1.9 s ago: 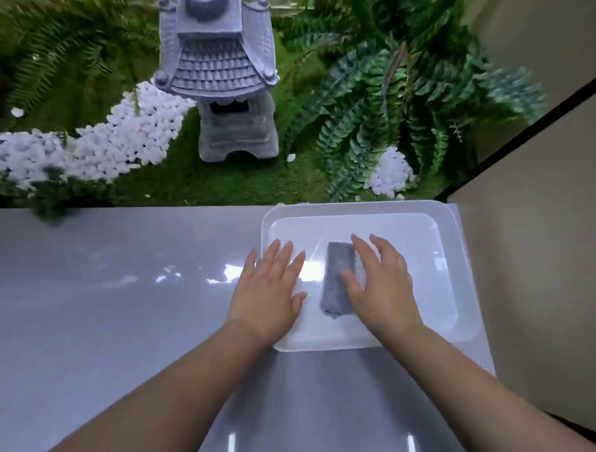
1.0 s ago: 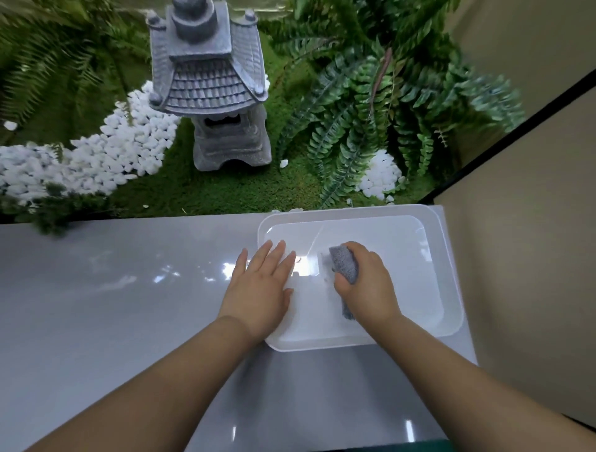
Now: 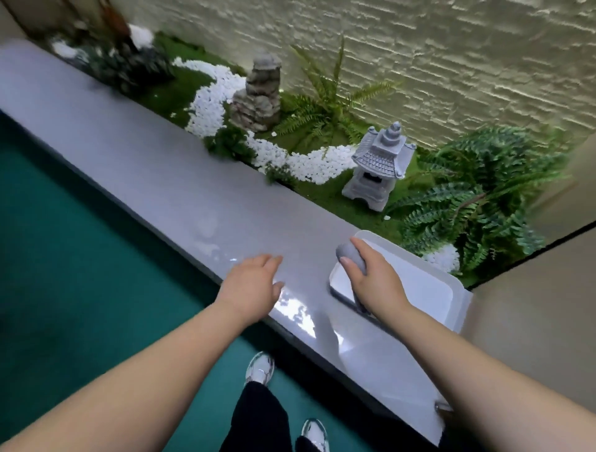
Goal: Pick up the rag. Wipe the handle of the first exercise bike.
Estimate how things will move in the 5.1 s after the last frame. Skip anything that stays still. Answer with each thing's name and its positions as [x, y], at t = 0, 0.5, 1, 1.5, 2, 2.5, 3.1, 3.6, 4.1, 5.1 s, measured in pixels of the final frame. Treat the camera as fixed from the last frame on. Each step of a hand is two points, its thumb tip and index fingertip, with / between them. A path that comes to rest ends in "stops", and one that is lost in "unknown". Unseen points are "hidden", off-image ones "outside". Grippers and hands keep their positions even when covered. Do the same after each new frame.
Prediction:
gray rag: [353, 263] [195, 379] outside outside hidden hidden hidden hidden hidden hidden
left hand: [282, 279]/[279, 251] outside/[89, 417] outside unknown
right hand: [343, 255]/[352, 234] [167, 379]/[168, 336] outside unknown

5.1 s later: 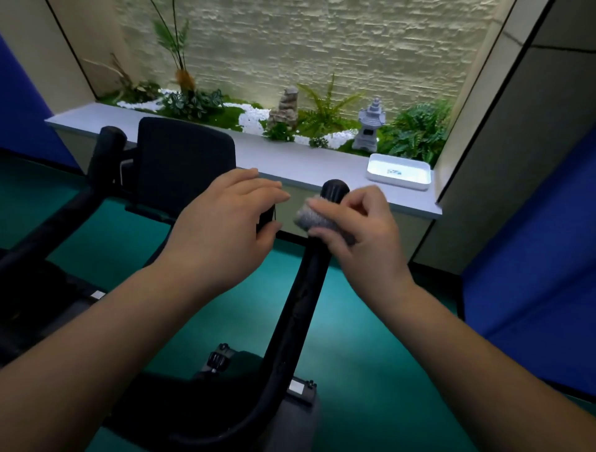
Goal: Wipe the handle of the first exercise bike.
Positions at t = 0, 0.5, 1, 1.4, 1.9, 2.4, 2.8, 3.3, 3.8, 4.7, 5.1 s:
gray rag: [321, 223] [304, 247] [308, 259] [300, 301] [293, 297] [272, 353] [242, 404] [147, 426] [92, 409] [105, 388] [153, 384]
left hand: [274, 223]/[284, 192] [274, 222]/[285, 189] [257, 237]/[274, 184] [248, 243]/[269, 188] [210, 275]/[237, 239] [107, 358]/[128, 327] [62, 416]/[108, 352] [47, 415]/[91, 339] [36, 408]/[85, 335] [28, 407]/[82, 335] [31, 405]/[84, 335]
right hand: [314, 221]/[315, 194] [302, 245]/[298, 221] [303, 261]/[304, 231] [290, 305]/[295, 268] [284, 295]/[280, 267] [257, 356]/[262, 314] [226, 406]/[235, 359] [133, 444]/[159, 401] [90, 431]/[100, 380] [90, 396]/[103, 355] [117, 367]/[135, 360]

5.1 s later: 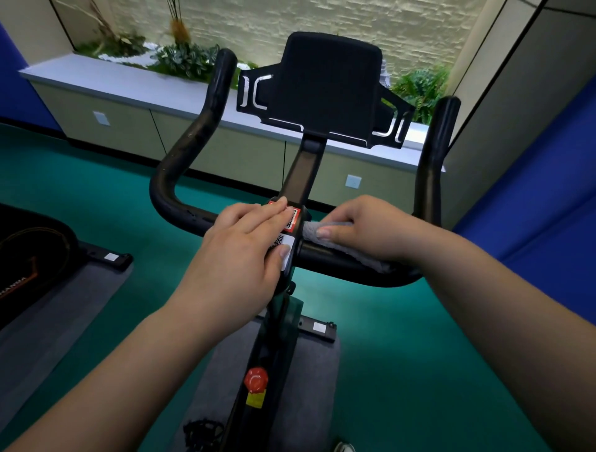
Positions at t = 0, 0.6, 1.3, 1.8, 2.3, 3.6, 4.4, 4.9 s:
gray rag: [340, 245] [355, 248] [357, 250] [371, 254] [377, 254] [396, 244] [421, 192] [424, 168]
left hand: [284, 243]/[289, 206] [283, 243]/[289, 208] [286, 241]/[290, 210] [291, 235]/[293, 209] [299, 228]/[300, 207] [409, 252]/[404, 239] [433, 196]/[429, 188] [432, 170]/[429, 163]
right hand: [313, 232]/[313, 234] [322, 240]/[333, 242] [323, 243]/[325, 241] [355, 254]/[341, 256] [357, 244]/[345, 249] [446, 197]/[464, 171] [438, 190]/[456, 158] [448, 166]/[468, 125]

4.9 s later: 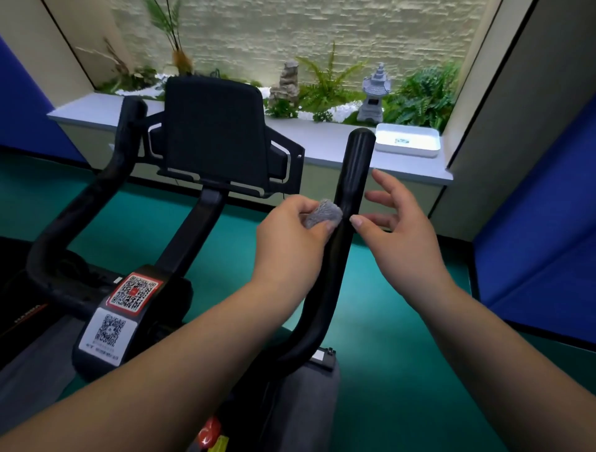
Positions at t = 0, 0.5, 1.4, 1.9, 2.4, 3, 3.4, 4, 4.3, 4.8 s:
gray rag: [322, 218] [334, 208] [382, 124] [391, 157] [370, 190] [379, 191] [378, 178] [371, 262] [366, 255] [346, 338]
left hand: [333, 220]/[328, 212] [336, 211]/[330, 183] [393, 137]/[392, 106] [363, 169]/[354, 131] [357, 192]/[355, 139] [355, 193]/[352, 142] [353, 201]/[351, 141] [341, 251]/[343, 213] [327, 291]/[333, 248] [303, 358]/[318, 294]
right hand: [354, 214]/[373, 163] [370, 168]/[381, 123] [391, 134]/[364, 127] [394, 131]/[389, 123] [367, 155]/[355, 137] [361, 167]/[358, 134] [366, 150]/[358, 124] [348, 239]/[337, 226] [351, 218]/[336, 211] [329, 291]/[315, 291]

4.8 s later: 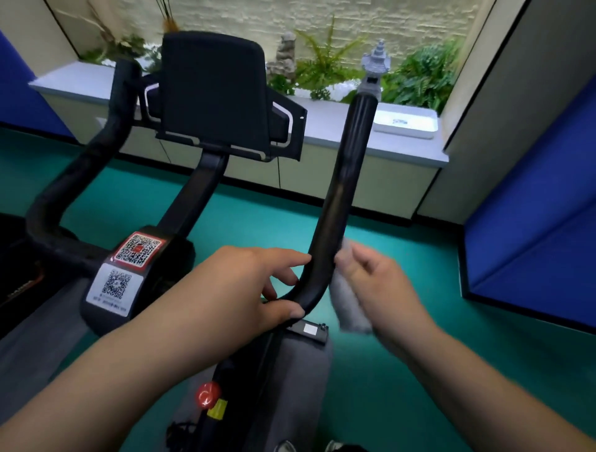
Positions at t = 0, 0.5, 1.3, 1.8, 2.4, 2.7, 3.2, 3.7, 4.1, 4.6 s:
gray rag: [346, 296] [321, 350] [276, 365] [253, 366] [183, 354] [207, 361] [269, 367] [319, 294] [180, 286] [304, 251]
left hand: [308, 311]/[323, 252] [254, 323]/[258, 304] [170, 323]/[186, 278] [169, 317]/[184, 277] [164, 316]/[179, 280] [162, 317]/[177, 280] [173, 316]/[183, 278] [176, 318]/[184, 279] [173, 319]/[180, 271] [175, 318]/[177, 265]
right hand: [331, 253]/[317, 254] [308, 306]/[298, 305] [261, 341]/[274, 311] [243, 337]/[257, 312] [173, 322]/[189, 307] [196, 332]/[212, 313] [257, 337]/[271, 305] [306, 287]/[319, 231] [193, 309]/[179, 268] [315, 256]/[296, 230]

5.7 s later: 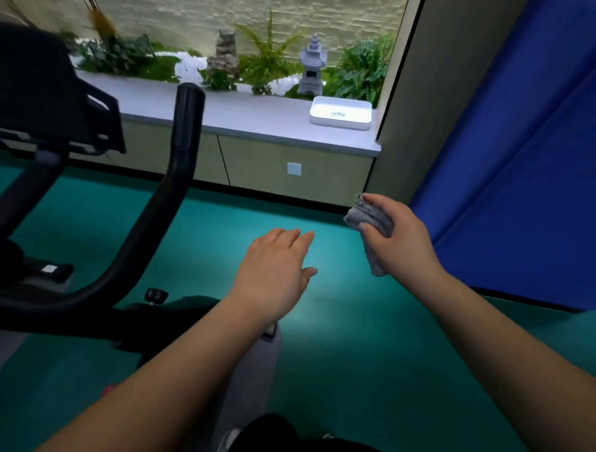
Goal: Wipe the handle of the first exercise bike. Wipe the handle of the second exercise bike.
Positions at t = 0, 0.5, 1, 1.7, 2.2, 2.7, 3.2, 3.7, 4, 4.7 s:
gray rag: [371, 229] [361, 177] [333, 128] [233, 90] [134, 84] [44, 94] outside outside outside outside
left hand: [317, 266]/[311, 227] [312, 195]/[306, 180] [298, 154]/[289, 145] [216, 116]/[202, 111] [123, 109]/[104, 107] [59, 123]/[41, 130] outside outside outside outside
right hand: [361, 224]/[362, 194] [351, 170]/[352, 160] [327, 121]/[324, 115] [225, 87]/[219, 82] [123, 83]/[114, 75] [34, 96]/[17, 89] outside outside outside outside

